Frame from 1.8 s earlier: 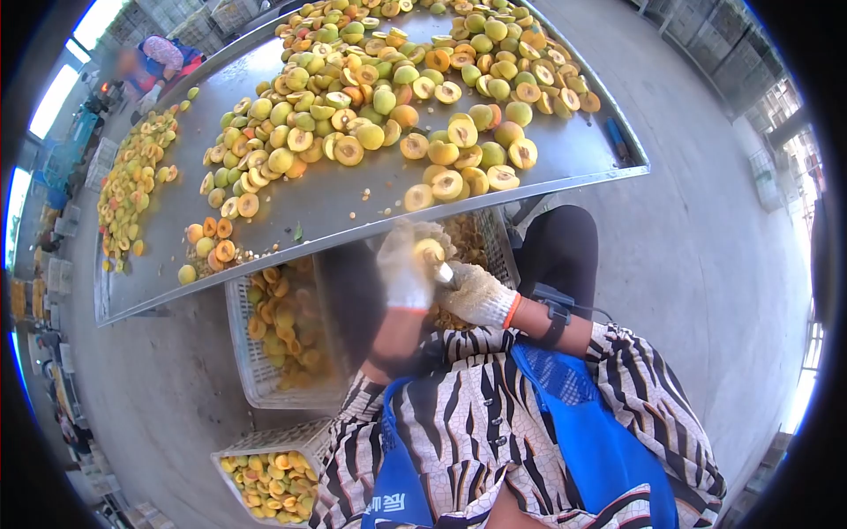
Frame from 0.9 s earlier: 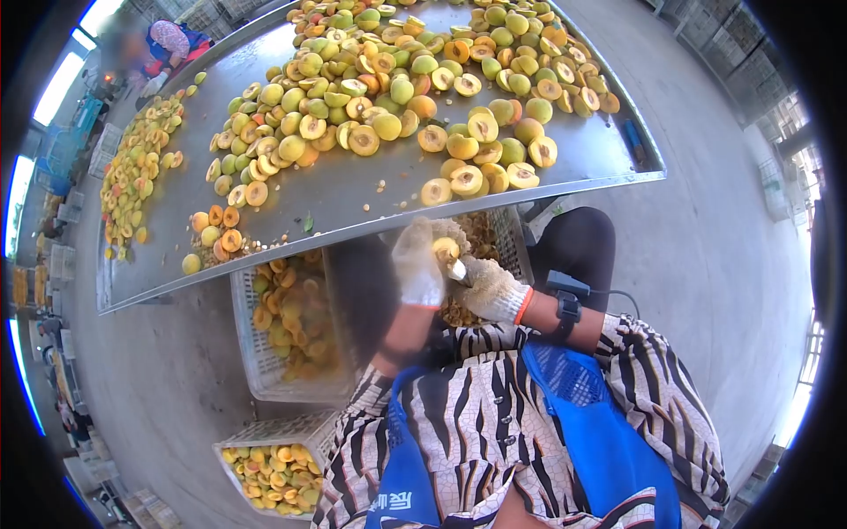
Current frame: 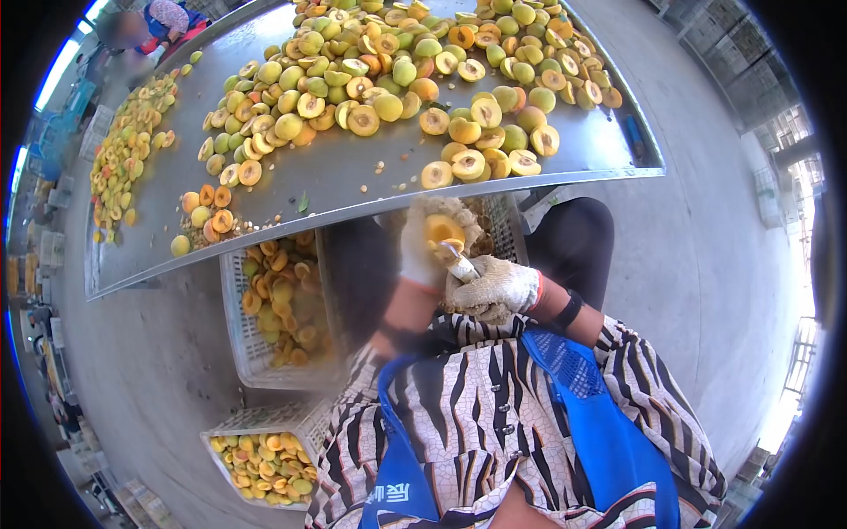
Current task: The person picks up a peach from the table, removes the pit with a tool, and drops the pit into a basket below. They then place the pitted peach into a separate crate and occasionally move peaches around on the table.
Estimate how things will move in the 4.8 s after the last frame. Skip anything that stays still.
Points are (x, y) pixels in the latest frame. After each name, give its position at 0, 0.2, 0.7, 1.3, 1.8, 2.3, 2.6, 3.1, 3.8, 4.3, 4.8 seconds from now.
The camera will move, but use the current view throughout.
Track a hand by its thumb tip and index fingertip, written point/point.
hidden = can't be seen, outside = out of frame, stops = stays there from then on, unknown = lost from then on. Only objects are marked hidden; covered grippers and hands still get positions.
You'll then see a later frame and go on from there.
metal pitting tool: (459, 264) (468, 256) (479, 237) (494, 231) (474, 246) (456, 253) (458, 259) (464, 248) (455, 261) (458, 264) (468, 254)
yellow peach half: (443, 234) (418, 223) hidden hidden hidden hidden hidden hidden hidden hidden hidden
yellow peach half: (437, 176) (437, 176) (437, 176) (411, 174) (433, 232) (435, 240) (443, 243) (447, 233) (447, 242) (452, 239) (331, 226)
left hand: (417, 199)/(447, 199) (382, 200)/(409, 188) (370, 184)/(354, 166) (421, 163)/(419, 154) (415, 203)/(435, 200) (411, 206)/(441, 214) (416, 204)/(447, 220) (409, 207)/(442, 207) (429, 206)/(456, 224) (429, 199)/(455, 210) (319, 204)/(314, 198)
right hand: (453, 301)/(453, 304) (453, 282)/(455, 280) (468, 253)/(476, 247) (477, 250)/(481, 248) (457, 265)/(461, 256) (453, 278)/(459, 265) (456, 284)/(457, 275) (458, 275)/(449, 269) (450, 287)/(444, 281) (453, 293)/(451, 294) (469, 270)/(472, 264)

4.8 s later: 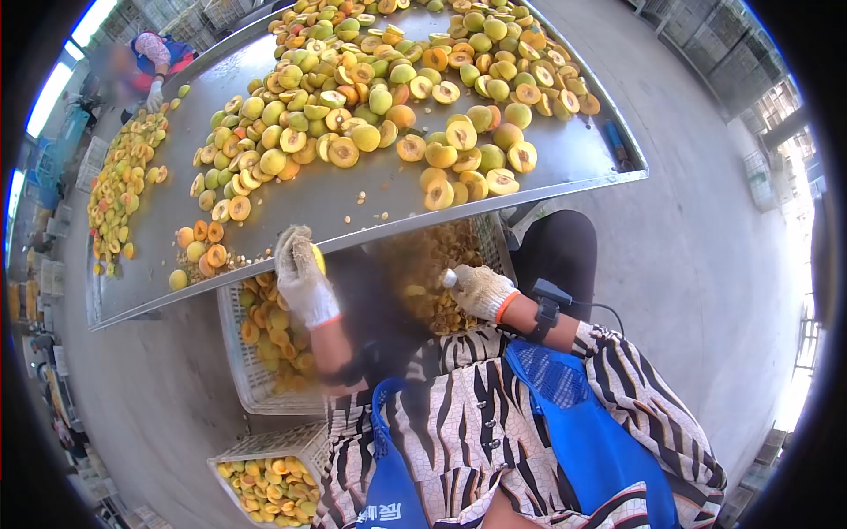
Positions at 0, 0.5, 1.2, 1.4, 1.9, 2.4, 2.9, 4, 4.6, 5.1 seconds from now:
metal pitting tool: (449, 278) (451, 283) (441, 258) (435, 265) (438, 273) (440, 275) (433, 280) (433, 282) (432, 290) (428, 294)
yellow peach half: (438, 196) (449, 188) (411, 240) (413, 247) (421, 253) (425, 258) (422, 261) (422, 265) (423, 275) (411, 264)
left hand: (302, 239)/(298, 233) (461, 193)/(434, 172) (391, 226)/(411, 221) (405, 233)/(414, 222) (404, 232)/(418, 232) (403, 224)/(425, 228) (392, 234)/(413, 241) (409, 233)/(428, 243) (430, 250)/(432, 265) (384, 227)/(407, 243)
right hand: (450, 293)/(453, 286) (450, 302)/(454, 296) (438, 273)/(442, 266) (425, 283)/(435, 272) (433, 290)/(422, 282) (433, 296)/(427, 285) (435, 299)/(432, 290) (435, 312)/(426, 304) (427, 315)/(425, 312) (427, 311)/(425, 301)

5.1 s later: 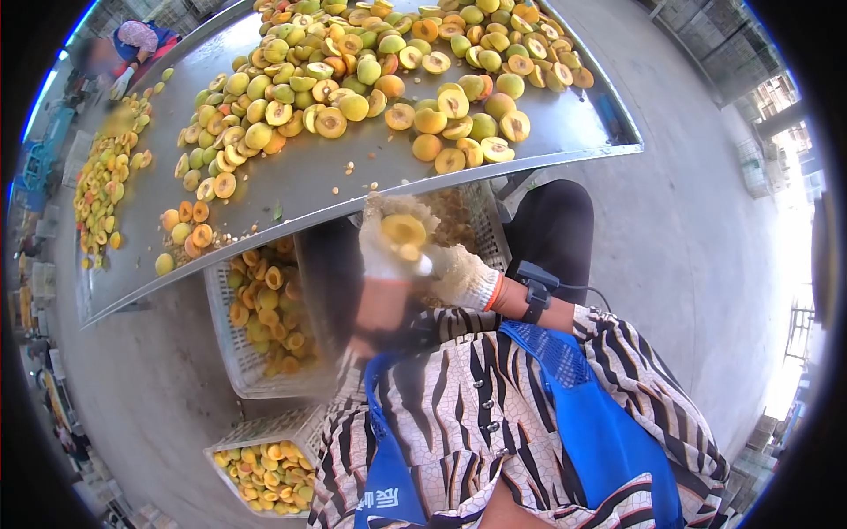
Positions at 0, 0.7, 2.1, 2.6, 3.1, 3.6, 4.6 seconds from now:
metal pitting tool: (421, 264) (446, 241) (412, 242) (424, 256) (432, 271) (453, 224) (435, 237)
orange-yellow peach half: (426, 147) (426, 147) (394, 226) (409, 238) (411, 246) hidden hidden
yellow peach half: (450, 161) (450, 161) (450, 161) (450, 161) (450, 161) (450, 161) (393, 220)
left hand: (373, 194)/(398, 210) (418, 147)/(390, 130) (357, 203)/(393, 207) (378, 204)/(414, 216) (386, 211)/(420, 226) (309, 197)/(288, 187) (363, 194)/(392, 189)
right hand: (420, 282)/(418, 272) (448, 257)/(452, 254) (414, 259)/(413, 253) (422, 273)/(419, 271) (432, 296)/(431, 298) (443, 264)/(442, 253) (424, 258)/(433, 244)

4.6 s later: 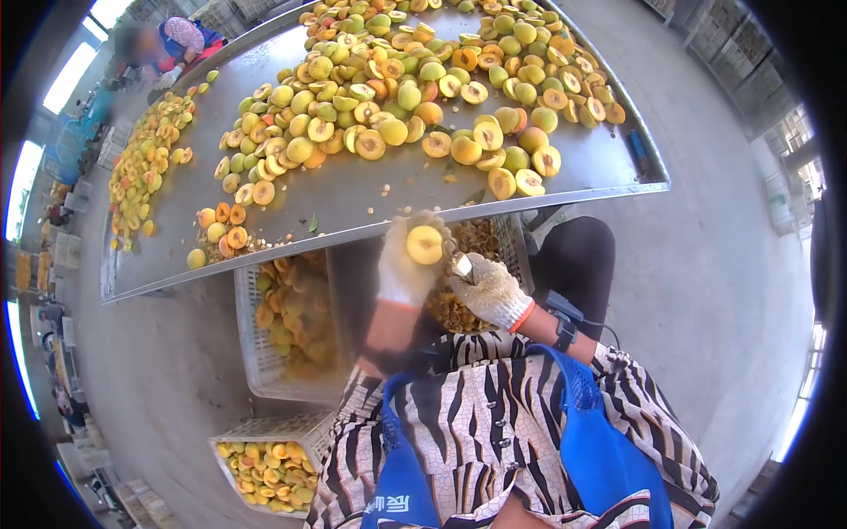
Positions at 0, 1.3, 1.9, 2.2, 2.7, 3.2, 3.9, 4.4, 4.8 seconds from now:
metal pitting tool: (461, 264) (473, 292) (472, 282) (476, 275) (464, 259) (458, 273) (461, 277) (460, 280) (451, 286)
yellow peach half: (423, 245) (431, 267) hidden hidden hidden hidden hidden hidden hidden
yellow peach half: (502, 183) (502, 183) (507, 184) (500, 188) (431, 241) (442, 254) (445, 256) (446, 258) (441, 262)
left hand: (397, 218)/(425, 216) (419, 237)/(436, 247) (502, 182)/(518, 159) (505, 186)/(508, 167) (409, 214)/(434, 211) (423, 231)/(440, 229) (434, 235)/(446, 236) (432, 235)/(445, 236) (423, 233)/(450, 241)
right hand: (449, 283)/(458, 271) (465, 325)/(470, 322) (470, 301)/(471, 305) (474, 287)/(474, 291) (456, 277)/(469, 266) (455, 293)/(451, 287) (456, 293)/(454, 284) (447, 299)/(443, 294) (442, 315)/(443, 320)

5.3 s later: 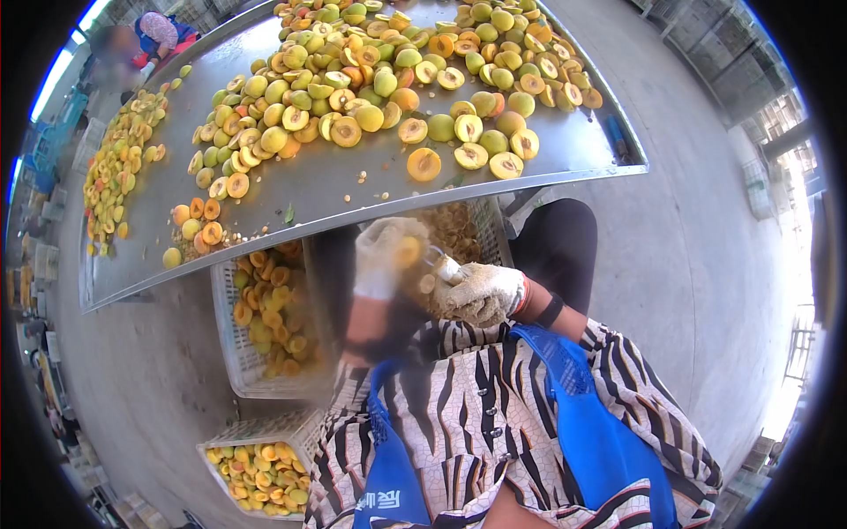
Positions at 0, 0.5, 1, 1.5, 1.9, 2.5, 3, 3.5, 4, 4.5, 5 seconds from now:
metal pitting tool: (446, 267) (450, 252) (475, 232) (423, 247) (418, 253) (425, 259) (430, 262) (425, 278) (452, 239) (455, 241) (460, 233)
orange-yellow peach half: (423, 164) (423, 164) (403, 172) (400, 233) (398, 240) (407, 245) (412, 243) (418, 256) hidden hidden hidden
orange-yellow peach half: (412, 130) (412, 130) (412, 130) (412, 130) (412, 130) (412, 130) (412, 130) (412, 130) (412, 130) (417, 131) (390, 184)
left hand: (398, 222)/(412, 224) (378, 173)/(355, 154) (396, 159)/(404, 155) (378, 208)/(395, 204) (363, 219)/(395, 217) (364, 219)/(401, 221) (374, 212)/(420, 221) (395, 219)/(429, 233) (280, 246)/(274, 242) (420, 127)/(416, 111) (380, 166)/(389, 160)
right hand: (450, 275)/(449, 293) (443, 283)/(442, 287) (458, 252)/(461, 252) (419, 265)/(417, 259) (409, 271)/(405, 265) (429, 276)/(426, 267) (422, 292)/(421, 292) (427, 307)/(431, 307) (443, 266)/(446, 274) (442, 261)/(451, 264) (444, 250)/(450, 250)

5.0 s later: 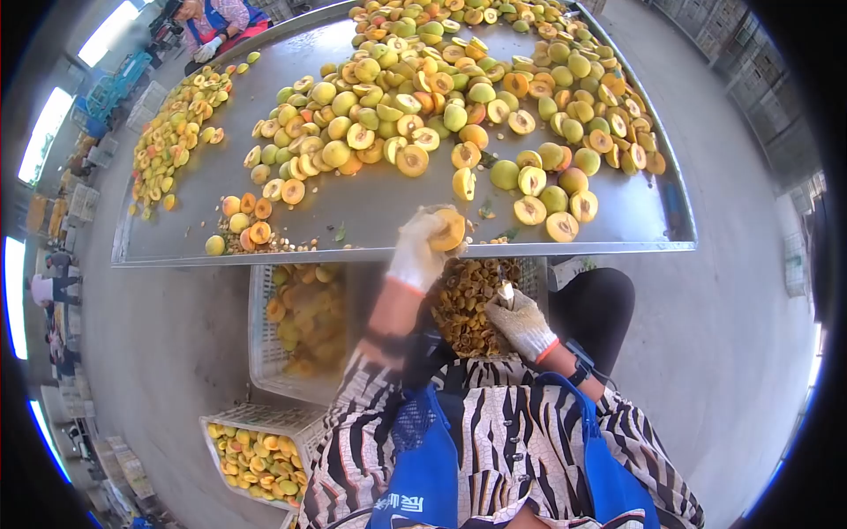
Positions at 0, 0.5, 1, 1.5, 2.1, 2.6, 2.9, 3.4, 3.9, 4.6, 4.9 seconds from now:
metal pitting tool: (506, 292) (478, 295) (480, 306) (480, 313) (475, 311) (478, 319) (476, 324) (504, 296) (513, 293) (485, 294) (479, 306)
orange-yellow peach half: (447, 230) (455, 275) (468, 283) (471, 288) (471, 287) (473, 295) (473, 300) (352, 281) hidden hidden hidden
pale yellow peach half: (463, 184) (463, 184) (463, 184) (463, 184) (463, 184) (463, 184) (463, 184) (463, 184) (473, 199) (468, 276) (463, 289)
left hand: (441, 215)/(451, 209) (434, 250)/(448, 243) (454, 261)/(465, 263) (450, 263)/(467, 271) (454, 258)/(472, 268) (463, 263)/(486, 277) (455, 262)/(491, 283) (338, 264)/(348, 261) (480, 206)/(465, 182) (450, 247)/(469, 251) (448, 258)/(465, 260)
right hand: (487, 306)/(492, 306) (465, 313)/(481, 300) (477, 322)/(482, 298) (474, 333)/(473, 319) (466, 332)/(464, 330) (467, 344)/(470, 347) (477, 341)/(474, 357) (493, 320)/(491, 327) (496, 315)/(498, 317) (483, 312)/(480, 304) (475, 327)/(474, 317)

